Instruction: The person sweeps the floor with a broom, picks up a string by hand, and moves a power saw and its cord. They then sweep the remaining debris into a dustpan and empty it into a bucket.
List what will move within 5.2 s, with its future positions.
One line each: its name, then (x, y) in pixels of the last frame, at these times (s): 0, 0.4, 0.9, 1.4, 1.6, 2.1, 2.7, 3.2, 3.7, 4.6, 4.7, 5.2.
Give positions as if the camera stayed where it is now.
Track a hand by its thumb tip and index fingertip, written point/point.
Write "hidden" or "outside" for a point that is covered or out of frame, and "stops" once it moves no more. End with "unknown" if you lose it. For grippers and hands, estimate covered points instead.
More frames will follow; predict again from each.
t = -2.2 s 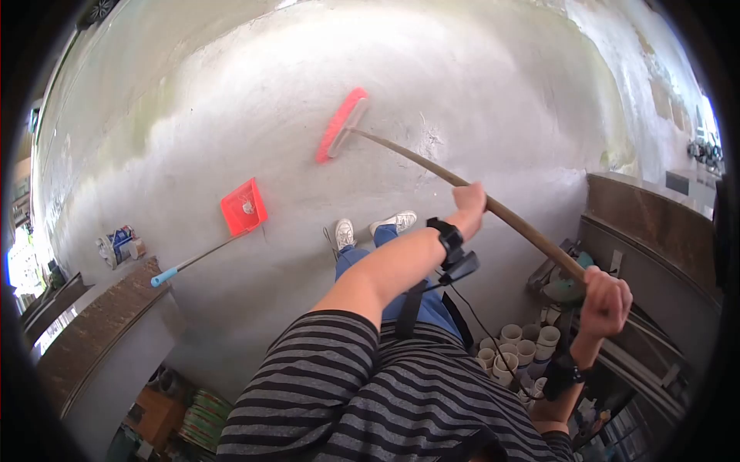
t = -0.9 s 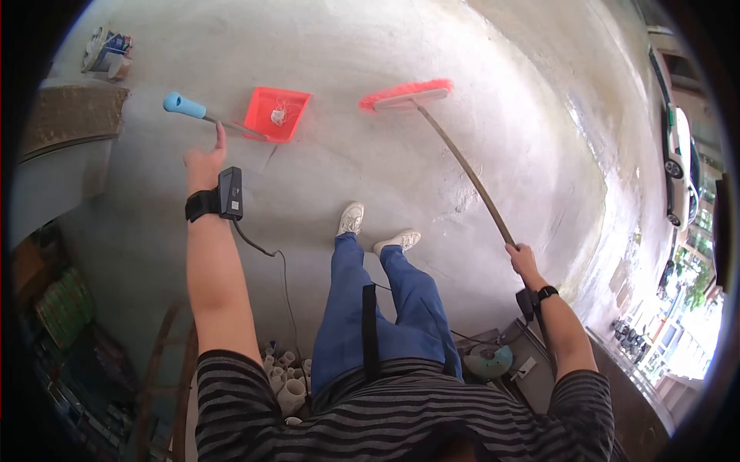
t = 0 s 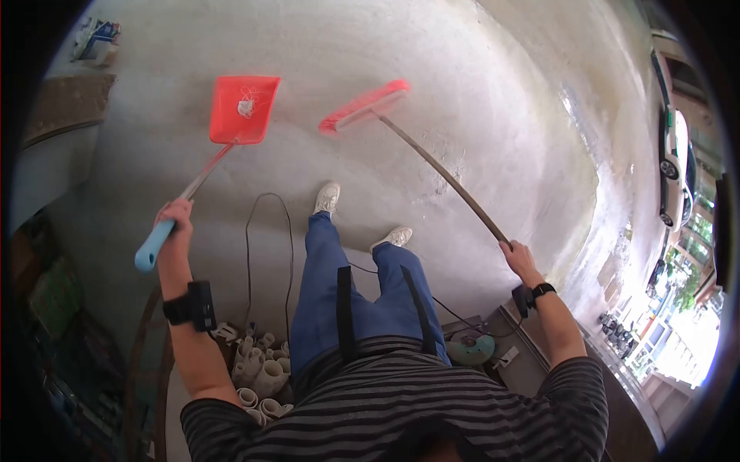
pink broom with wooden handle: (368, 109) (388, 136) (494, 170) (533, 108) (520, 135) (555, 179) (525, 192) (518, 255) (501, 244) (480, 251) (476, 254) (486, 240)
red dustpan with long blue-grip handle: (243, 111) (251, 188) (301, 118) (401, 1) (438, 14) (504, 57) (531, 96) (525, 135) (522, 169) (494, 196) (492, 198) (488, 200)
left hand: (167, 205)/(180, 196) (243, 329)/(257, 317) (281, 288)/(310, 267) outside outside outside (612, 61)/(612, 59) (624, 108)/(627, 106) (628, 172)/(630, 170) (588, 239)/(591, 236) (585, 240)/(589, 237) (572, 245)/(575, 242)
right hand: (502, 242)/(510, 250) (504, 222)/(512, 224) (544, 289)/(544, 295) (515, 211)/(507, 223) (490, 239)/(479, 254) (481, 232)/(462, 238) (473, 148)/(458, 138) (473, 208)/(459, 200) (498, 126)/(483, 101) (542, 151)/(543, 132) (535, 160)/(536, 141) (567, 136)/(574, 124)

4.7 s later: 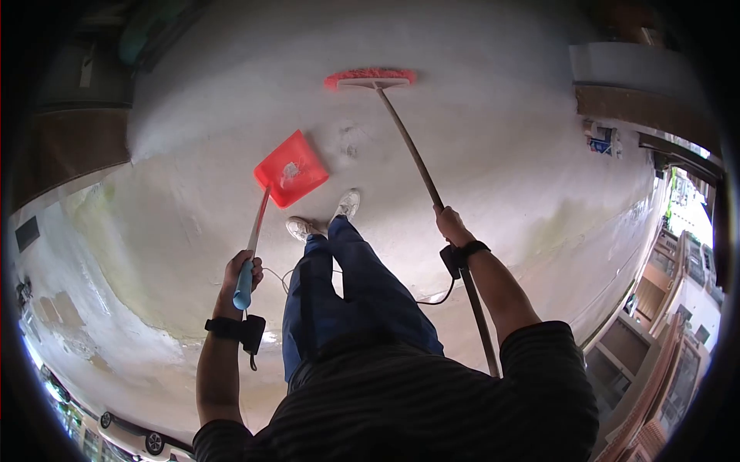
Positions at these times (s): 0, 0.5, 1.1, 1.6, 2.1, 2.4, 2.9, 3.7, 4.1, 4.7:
pink broom with wooden handle: (373, 81) (373, 104) (324, 110) (253, 120) (275, 100) (289, 117) (316, 150) (215, 157) (268, 140) (211, 167)
red dustpan with long blue-grip handle: (290, 170) (288, 158) (241, 144) (229, 146) (222, 158) (204, 188) (207, 209) (202, 189) (183, 200) (169, 231)
left hand: (250, 251)/(249, 261) (263, 216)/(264, 224) (260, 186)/(262, 189) (260, 182)/(259, 184) (222, 214)/(224, 219) (190, 269)/(193, 275) (193, 261)/(194, 268) (219, 221)/(218, 224) (188, 234)/(186, 236) (154, 271)/(159, 276)
right hand: (437, 211)/(444, 226) (454, 259)/(456, 275) (384, 242)/(390, 242) (337, 284)/(343, 279) (389, 262)/(394, 255) (378, 237)/(384, 232) (419, 295)/(423, 287) (289, 324)/(297, 320) (319, 278)/(323, 280) (298, 352)/(304, 348)

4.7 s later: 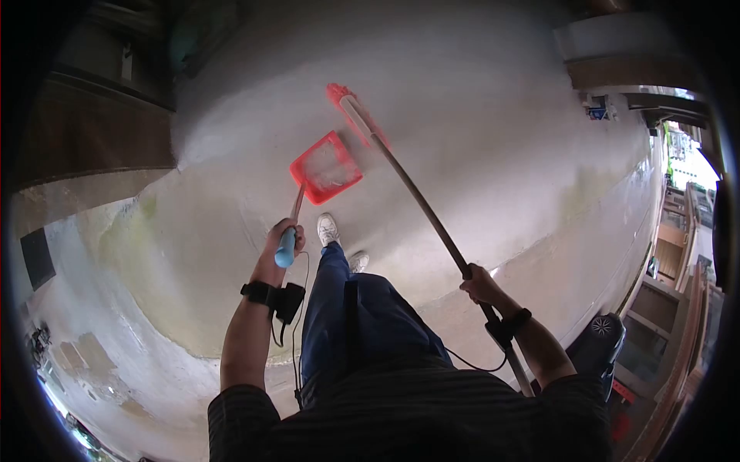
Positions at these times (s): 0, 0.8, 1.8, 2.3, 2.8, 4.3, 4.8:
pink broom with wooden handle: (356, 117) (371, 194) (323, 153) (257, 202) (325, 188) (551, 280) (578, 255)
red dustpan with long blue-grip handle: (325, 169) (300, 237) (272, 218) (247, 232) (242, 239) (521, 193) (583, 168)
left hand: (294, 222)/(297, 229) (277, 281)/(278, 289) (248, 259)/(248, 263) (231, 260)/(231, 265) (211, 283)/(210, 289) (494, 177)/(492, 181) (577, 150)/(577, 150)
right hand: (464, 283)/(468, 277) (473, 289)/(474, 283) (420, 309)/(425, 302) (355, 337)/(360, 332) (385, 317)/(391, 313) (492, 356)/(490, 357) (547, 316)/(545, 320)

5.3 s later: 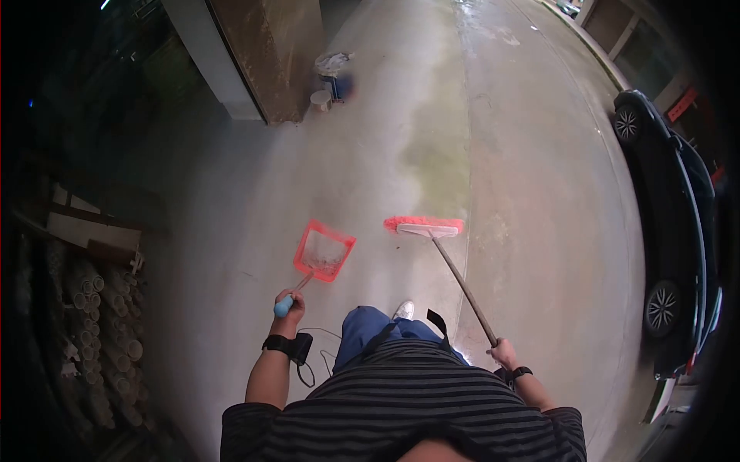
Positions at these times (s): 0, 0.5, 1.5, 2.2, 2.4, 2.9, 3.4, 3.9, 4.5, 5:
pink broom with wooden handle: (425, 228) (356, 115) (350, 87) (366, 122) (363, 112) (386, 43) (381, 15) (378, 30) (385, 24) (397, 35)
red dustpan with long blue-grip handle: (324, 252) (331, 154) (346, 104) (375, 117) (377, 112) (385, 67) (385, 30) (383, 29) (384, 38) (391, 16)
left hand: (292, 289)/(290, 292) (314, 186)/(313, 188) (369, 113)/(371, 113) (390, 127)/(392, 128) (395, 123)/(398, 125) (400, 81)/(401, 82) (393, 35)/(394, 35) (392, 32)/(393, 31) (401, 36)/(402, 37) (418, 20)/(419, 20)
right hand: (489, 353)/(496, 350) (455, 165)/(464, 170) (420, 59)/(426, 60) (431, 70)/(430, 70) (446, 60)/(444, 59) (466, 41)/(466, 39) (426, 18)/(427, 18) (435, 19)/(435, 19) (439, 10)/(438, 7) (437, 16)/(437, 15)

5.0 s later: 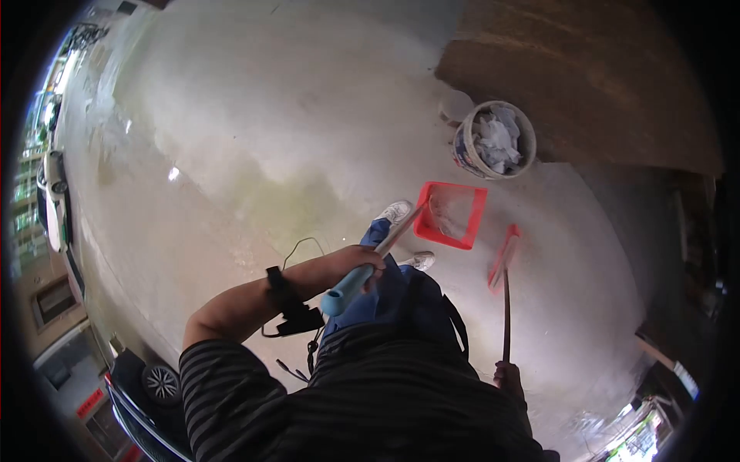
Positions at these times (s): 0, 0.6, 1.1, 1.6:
pink broom with wooden handle: (504, 259) (521, 275) (552, 290) (554, 290)
red dustpan with long blue-grip handle: (450, 215) (549, 154) (543, 138) (570, 140)
left hand: (378, 276)/(376, 277) (433, 261)/(436, 213) (421, 244)/(419, 223) (422, 261)/(418, 248)
right hand: (500, 364)/(502, 365) (495, 368)/(500, 372) (508, 385)/(511, 389) (508, 385)/(510, 390)

